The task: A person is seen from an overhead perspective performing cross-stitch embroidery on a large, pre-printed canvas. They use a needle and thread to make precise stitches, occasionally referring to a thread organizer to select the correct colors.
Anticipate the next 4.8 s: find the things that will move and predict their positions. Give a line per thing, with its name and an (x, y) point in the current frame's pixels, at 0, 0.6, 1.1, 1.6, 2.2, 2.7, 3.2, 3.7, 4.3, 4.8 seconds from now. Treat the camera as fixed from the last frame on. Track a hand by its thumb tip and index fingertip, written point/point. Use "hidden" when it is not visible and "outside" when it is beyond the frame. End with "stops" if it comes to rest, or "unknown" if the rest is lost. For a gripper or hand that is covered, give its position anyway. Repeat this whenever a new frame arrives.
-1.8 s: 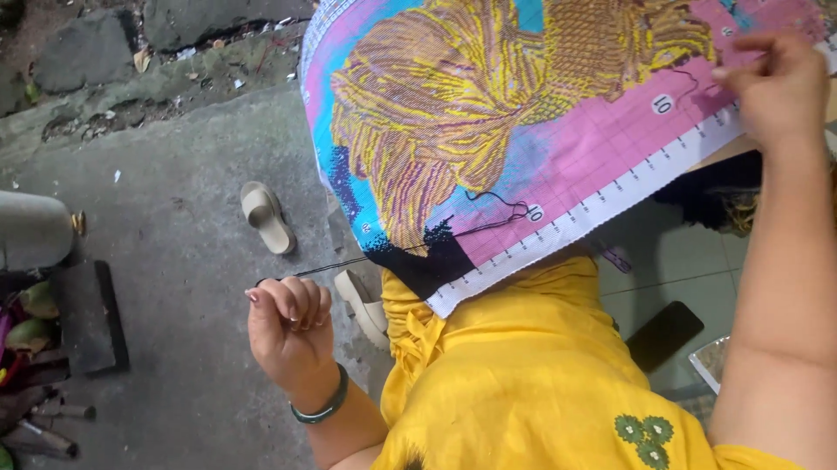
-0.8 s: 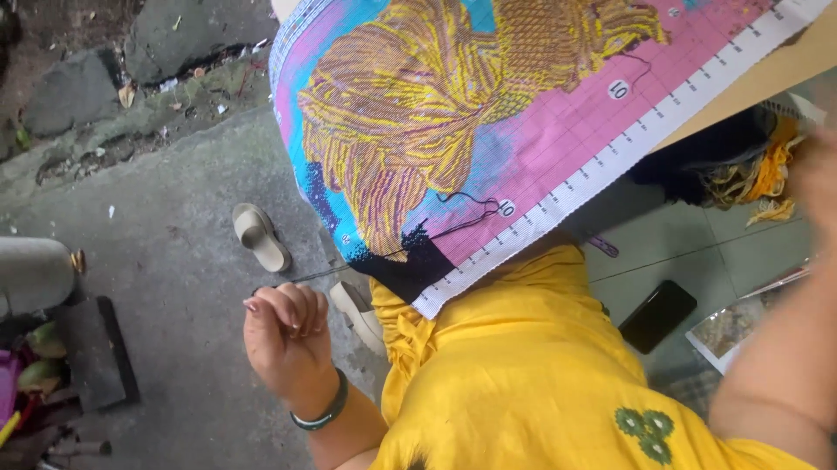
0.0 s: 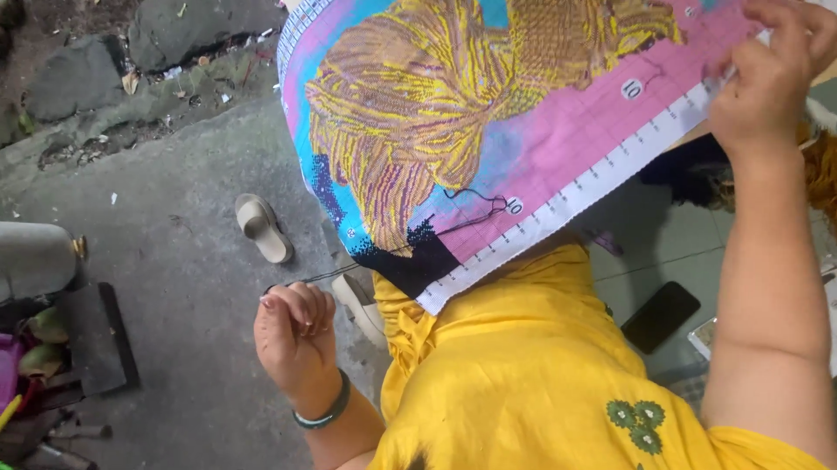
long black embroidery thread: (418, 240) (440, 234) (454, 231) (452, 228) (454, 223) (455, 223) (460, 226) (456, 242) (440, 226) (462, 158)
left hand: (268, 298)/(305, 323) (287, 298)/(319, 322) (325, 274)/(349, 300) (317, 278)/(341, 303) (328, 270)/(350, 298) (328, 271)/(351, 299) (327, 275)/(350, 303) (460, 180)/(430, 211) (496, 135)/(460, 171) (433, 103)/(414, 159)
right hand: (734, 46)/(723, 73) (755, 83)/(765, 71) (682, 119)/(702, 98) (726, 84)/(737, 42) (650, 67)/(655, 69) (670, 63)/(671, 69) (764, 86)/(782, 59) unknown

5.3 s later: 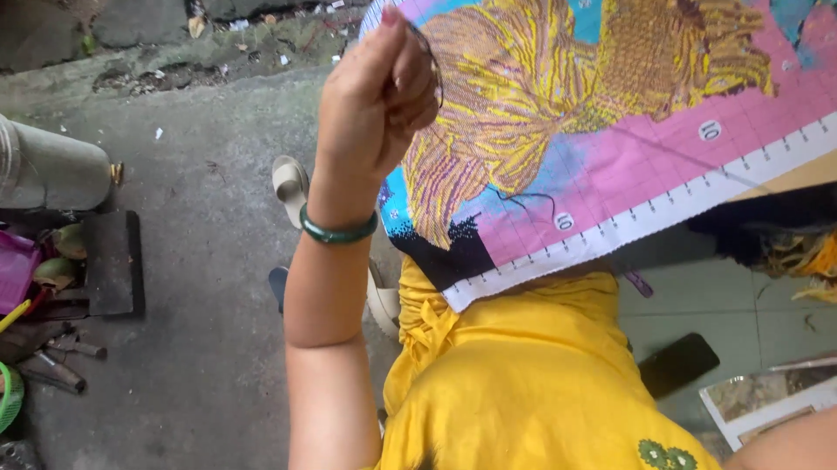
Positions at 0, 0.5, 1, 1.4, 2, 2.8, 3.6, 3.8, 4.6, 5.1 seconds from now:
long black embroidery thread: (615, 129) (473, 171) (496, 178) (461, 127) (456, 145) stops
left hand: (390, 19)/(396, 82) (437, 104)/(428, 112) (485, 102)/(435, 39) (475, 123)/(515, 126) (562, 193)/(565, 177) (547, 204)/(553, 194) (537, 214)/(539, 170) (543, 212)/(553, 204) (535, 205)/(541, 202) (531, 208)/(540, 211)

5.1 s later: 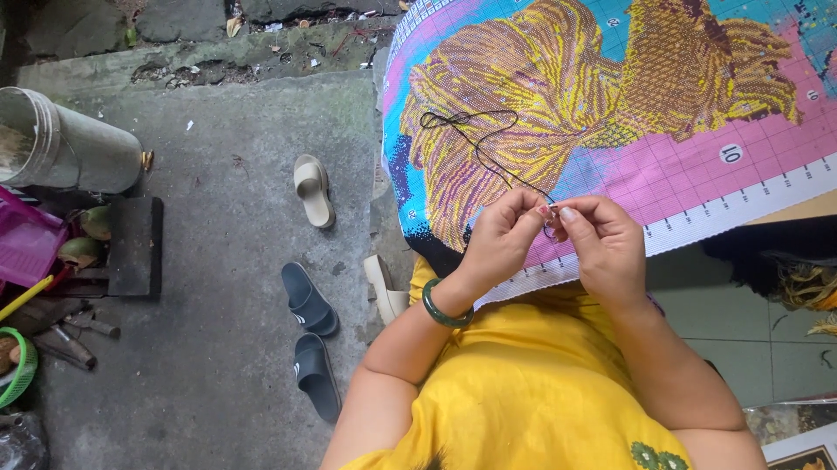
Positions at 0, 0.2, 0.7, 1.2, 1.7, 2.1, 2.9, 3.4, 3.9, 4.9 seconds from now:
small embroidery needle: (551, 208) (551, 211) (553, 216) (553, 222) (552, 216) (553, 218) (553, 225) (549, 199) hidden hidden
left hand: (546, 206)/(555, 210) (547, 211)/(555, 217) (545, 221)/(545, 223) (547, 228)/(546, 228) (544, 221)/(545, 221) (543, 223)/(544, 224) (544, 229)/(547, 227) (550, 201)/(558, 198) stops
right hand: (565, 212)/(556, 209) (568, 212)/(557, 210) (565, 215)/(558, 213) (565, 222)/(557, 219) (565, 218)/(558, 213) (565, 216)/(557, 216) (569, 220)/(562, 227) (558, 205)/(548, 195) (570, 196)/(564, 208) (587, 191)/(568, 179)

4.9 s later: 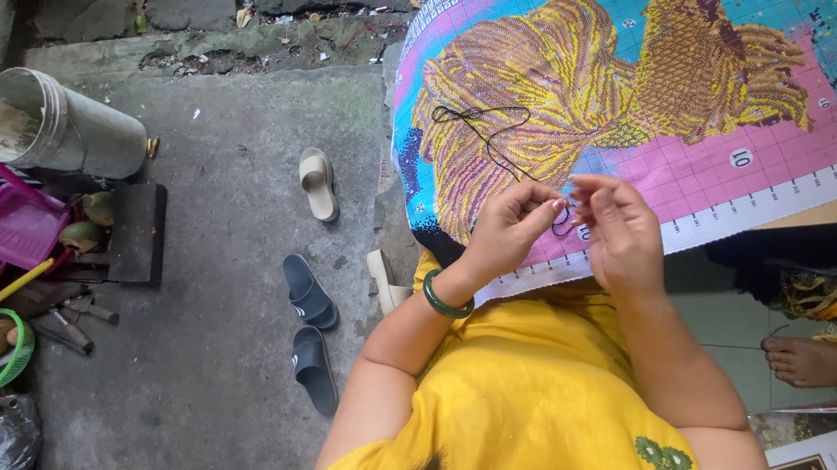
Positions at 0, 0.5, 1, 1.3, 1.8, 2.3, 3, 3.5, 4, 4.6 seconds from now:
long black embroidery thread: (488, 141) (487, 141) (543, 201) (560, 202) (546, 183) (441, 86) (453, 105) stops
left hand: (558, 204)/(564, 198) (564, 217)/(562, 223) (506, 184)/(510, 185) (485, 141)/(487, 146) (425, 71)/(427, 73) (470, 91)/(471, 87) (569, 190)/(571, 183) (566, 193)/(573, 187) (564, 198)/(569, 191) (572, 203)/(577, 199)
right hand: (598, 192)/(579, 180) (650, 202)/(656, 200) (666, 208)/(670, 207) (663, 239)/(665, 237) (686, 258)/(685, 257) (646, 205)/(640, 201) (597, 183)/(588, 175) (586, 191)/(583, 179) (584, 198)/(583, 186) (588, 199)/(584, 191)

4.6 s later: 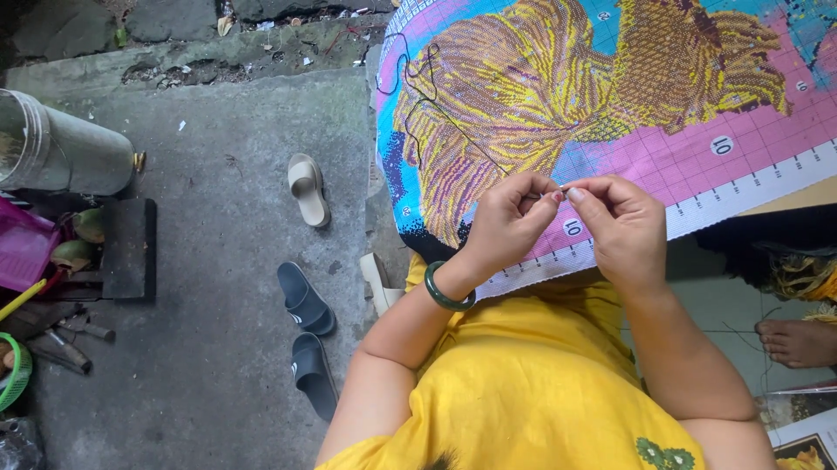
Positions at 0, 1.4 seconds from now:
left hand: (558, 197)/(562, 193) (546, 198)/(547, 178)
right hand: (574, 192)/(570, 185) (588, 192)/(588, 195)

